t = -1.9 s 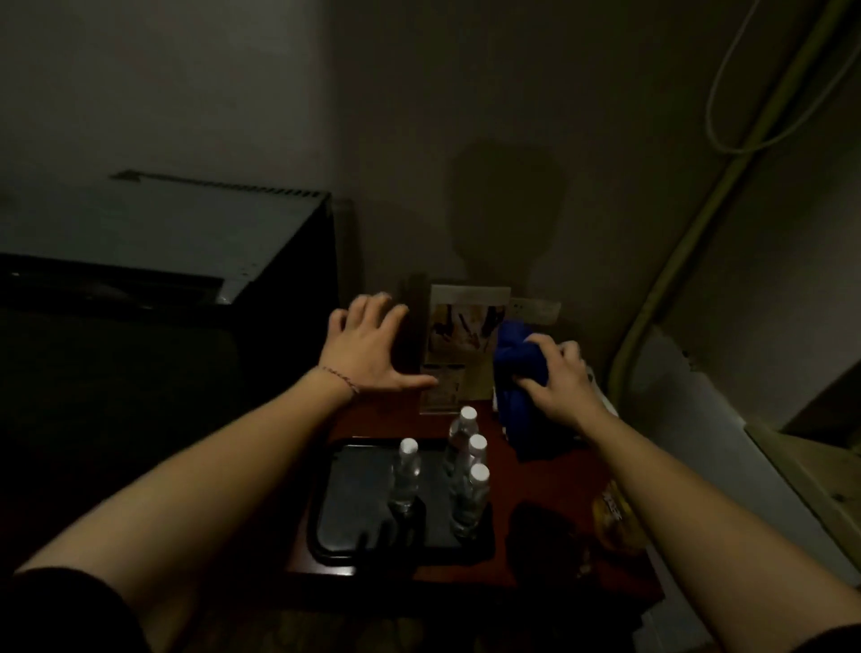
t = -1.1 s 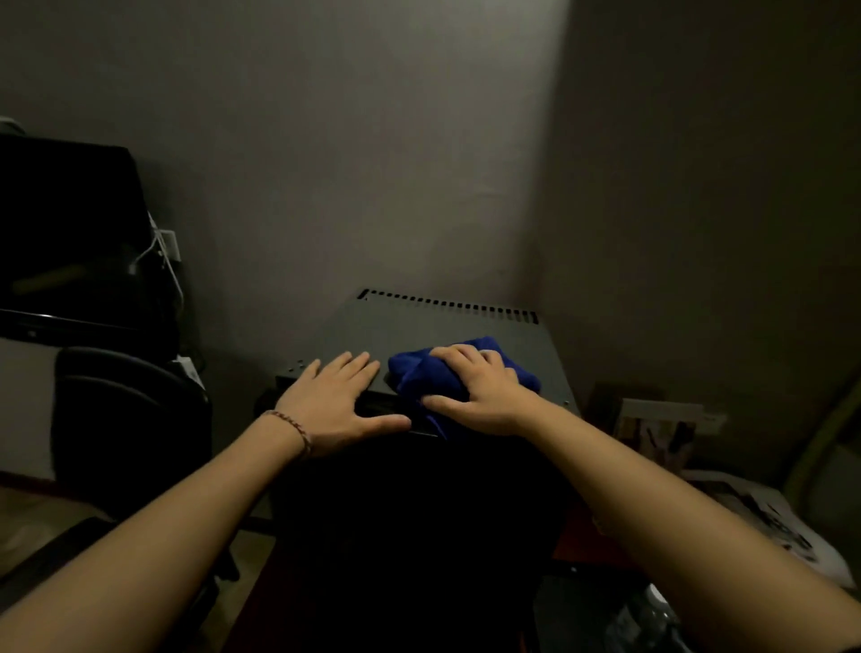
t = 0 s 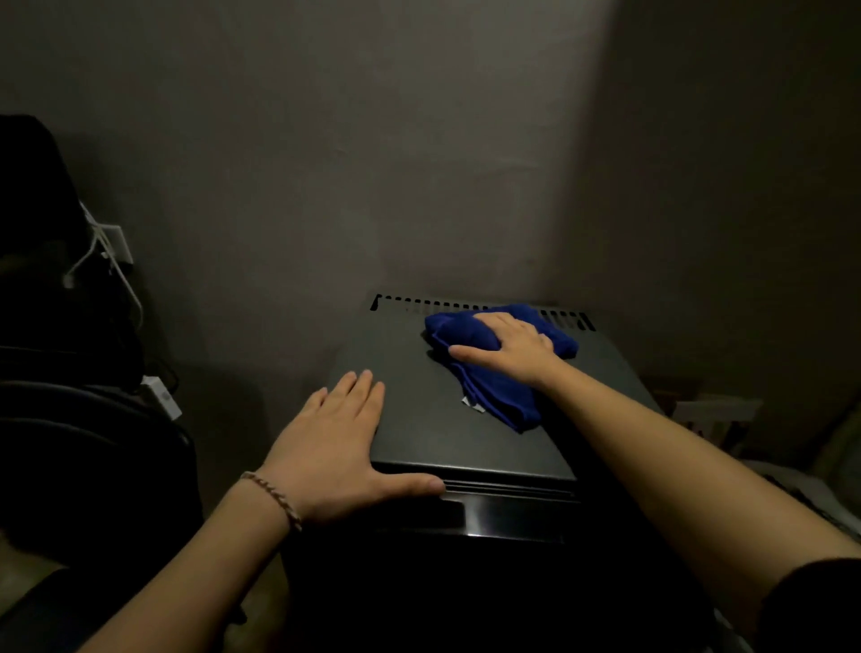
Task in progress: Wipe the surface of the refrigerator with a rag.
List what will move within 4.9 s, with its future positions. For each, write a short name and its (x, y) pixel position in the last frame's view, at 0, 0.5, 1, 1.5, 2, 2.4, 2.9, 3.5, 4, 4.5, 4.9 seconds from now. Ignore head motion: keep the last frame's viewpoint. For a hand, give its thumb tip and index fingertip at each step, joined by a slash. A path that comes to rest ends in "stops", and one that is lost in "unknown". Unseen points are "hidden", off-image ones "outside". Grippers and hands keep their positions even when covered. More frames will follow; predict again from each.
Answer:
blue rag: (492, 355) (509, 429) (443, 367) (437, 357) (460, 405) (433, 361) (450, 395) (414, 352) (575, 376) (466, 405) (502, 362)
left hand: (438, 485)/(384, 377) (437, 483)/(385, 379) (438, 479)/(371, 373) (437, 481)/(371, 374) (435, 485)/(369, 373) (439, 479)/(370, 369) (439, 487)/(369, 375) (439, 481)/(360, 370) (440, 486)/(365, 376) (430, 446)/(363, 378) (439, 487)/(411, 388)
right hand: (450, 346)/(468, 317) (464, 439)/(477, 379) (396, 357)/(410, 323) (392, 351)/(415, 316) (408, 408)/(426, 360) (381, 351)/(409, 321) (391, 389)/(420, 345) (374, 337)/(394, 312) (530, 357)/(551, 335) (397, 408)/(424, 358) (456, 350)/(476, 324)

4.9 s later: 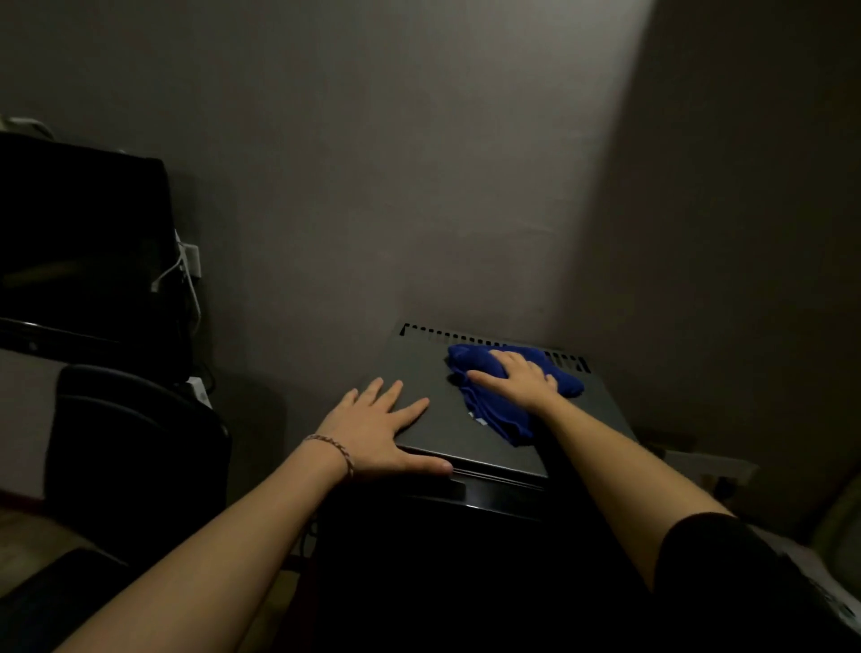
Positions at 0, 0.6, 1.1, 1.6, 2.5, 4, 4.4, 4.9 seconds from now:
blue rag: (506, 386) (524, 442) (429, 371) (537, 375) (447, 395) (424, 387) (428, 425) (402, 394)
left hand: (448, 464)/(430, 395) (449, 468)/(412, 386) (444, 465)/(393, 381) (447, 468)/(404, 384) (446, 466)/(393, 382) (368, 504)/(361, 417) (375, 507)/(360, 419) (375, 510)/(354, 423)
right hand: (469, 371)/(487, 355) (484, 444)/(488, 405) (393, 363)/(405, 340) (509, 363)/(524, 348) (407, 390)/(426, 360) (389, 380)/(409, 353) (389, 431)/(409, 385) (362, 385)/(386, 356)

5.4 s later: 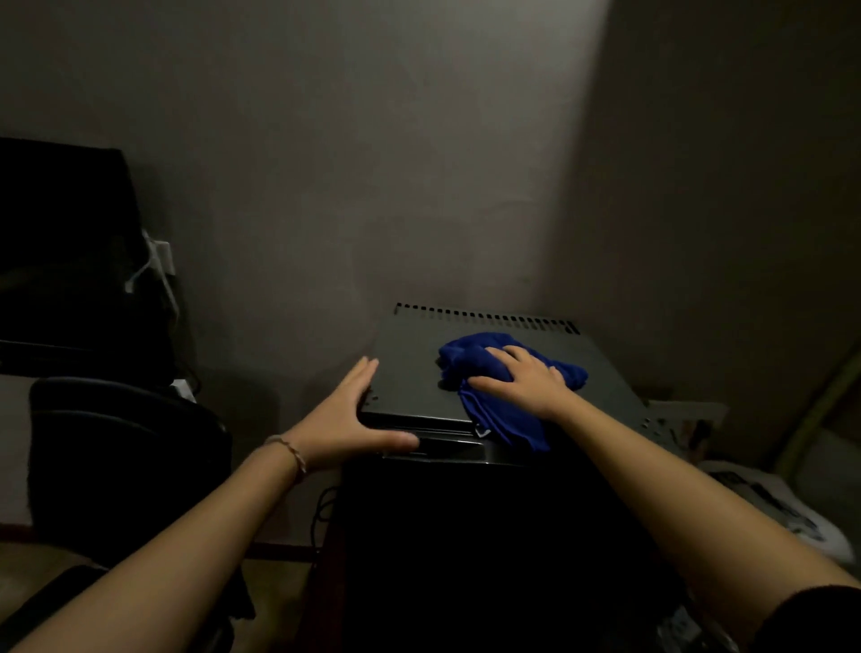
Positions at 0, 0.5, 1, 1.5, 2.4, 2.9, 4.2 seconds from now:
blue rag: (504, 382) (606, 405) (633, 386) (647, 404) (570, 369) (657, 433) (628, 396)
left hand: (416, 441)/(386, 361) (543, 398)/(496, 365) (564, 366)/(527, 348) (590, 370)/(557, 349) (589, 350)/(573, 335) stops
right hand: (470, 376)/(483, 347) (591, 397)/(579, 370) (616, 391)/(600, 340) (641, 389)/(623, 377) (578, 347)/(566, 346) (650, 424)/(637, 399) (631, 380)/(615, 364)

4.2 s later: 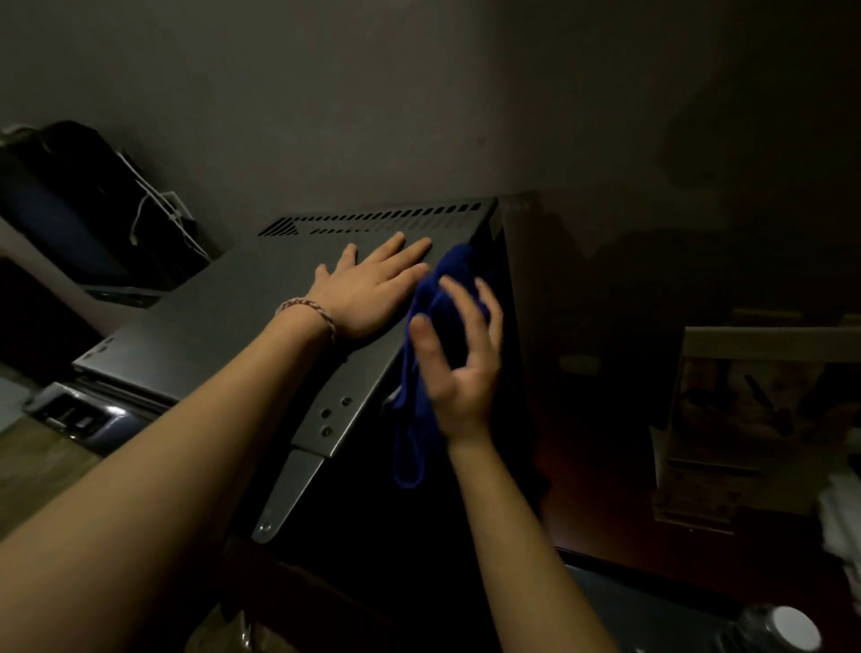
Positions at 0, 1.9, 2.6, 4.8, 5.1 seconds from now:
blue rag: (437, 343) (482, 496) (479, 360) (478, 470) (415, 460)
right hand: (418, 317)/(439, 283) (490, 484)/(490, 430) (466, 334)/(480, 311) (468, 441)/(489, 413) (377, 459)/(406, 407)

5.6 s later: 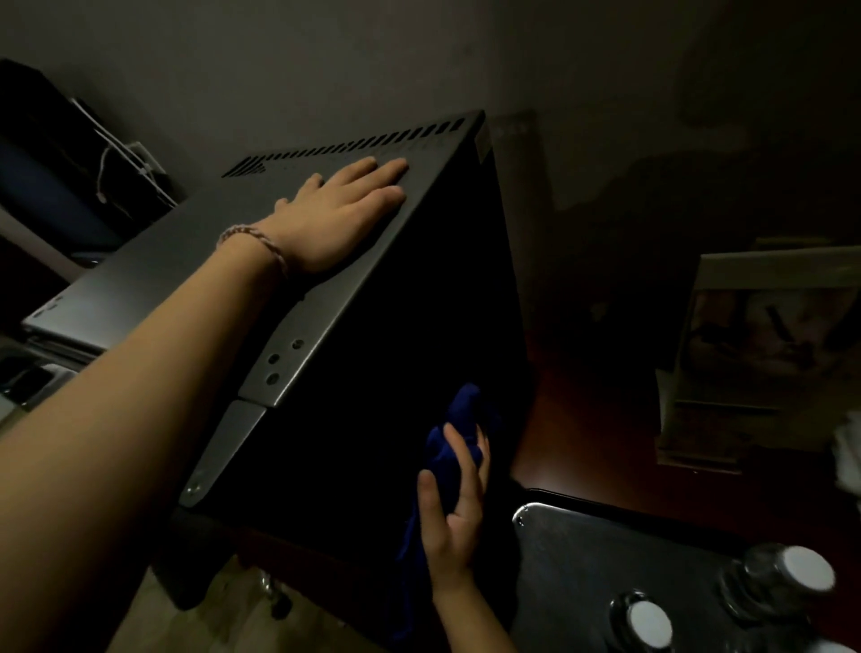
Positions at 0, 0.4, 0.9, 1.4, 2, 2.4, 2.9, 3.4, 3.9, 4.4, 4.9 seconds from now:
blue rag: (444, 474) (415, 481) (299, 448) (443, 504) (472, 523) (482, 489) (464, 356) (151, 518) (125, 461) (93, 459) (48, 450)
left hand: (395, 183)/(402, 155) (392, 185)/(402, 155) (395, 188)/(402, 160) (396, 186)/(402, 158) (399, 187)/(405, 161) (393, 189)/(402, 158) (399, 184)/(403, 157) (291, 272)/(315, 217) (143, 350)/(201, 282) outside/(26, 355) (74, 493)/outside
right hand: (428, 461)/(447, 421) (395, 465)/(413, 415) (253, 454)/(296, 376) (424, 512)/(438, 470) (451, 522)/(464, 488) (480, 456)/(488, 437) (460, 320)/(473, 299) (112, 481)/(196, 379) (54, 465)/(133, 393) (56, 476)/(61, 418) (60, 464)/(38, 416)

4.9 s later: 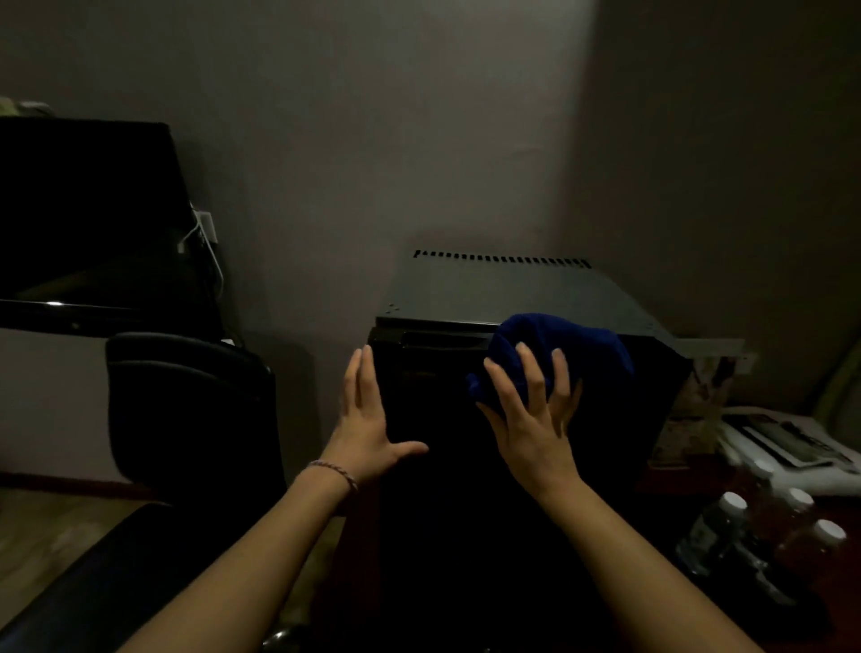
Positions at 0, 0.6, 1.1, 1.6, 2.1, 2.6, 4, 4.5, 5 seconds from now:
blue rag: (552, 364) (521, 416) (502, 468) (457, 444) (435, 411) (523, 425) (424, 398) (579, 437) (563, 493)
left hand: (427, 446)/(367, 344) (438, 474)/(376, 406) (429, 494)/(371, 435) (382, 468)/(372, 446) (399, 487)/(385, 456) (406, 504)/(391, 464) (412, 486)/(368, 445) (412, 478)/(368, 436) (412, 482)/(367, 435)
right hand: (481, 399)/(492, 358) (466, 448)/(475, 412) (456, 485)/(466, 452) (409, 457)/(404, 424) (379, 423)/(373, 383) (478, 422)/(489, 378) (372, 413)/(365, 376) (521, 421)/(539, 382) (513, 474)/(533, 441)

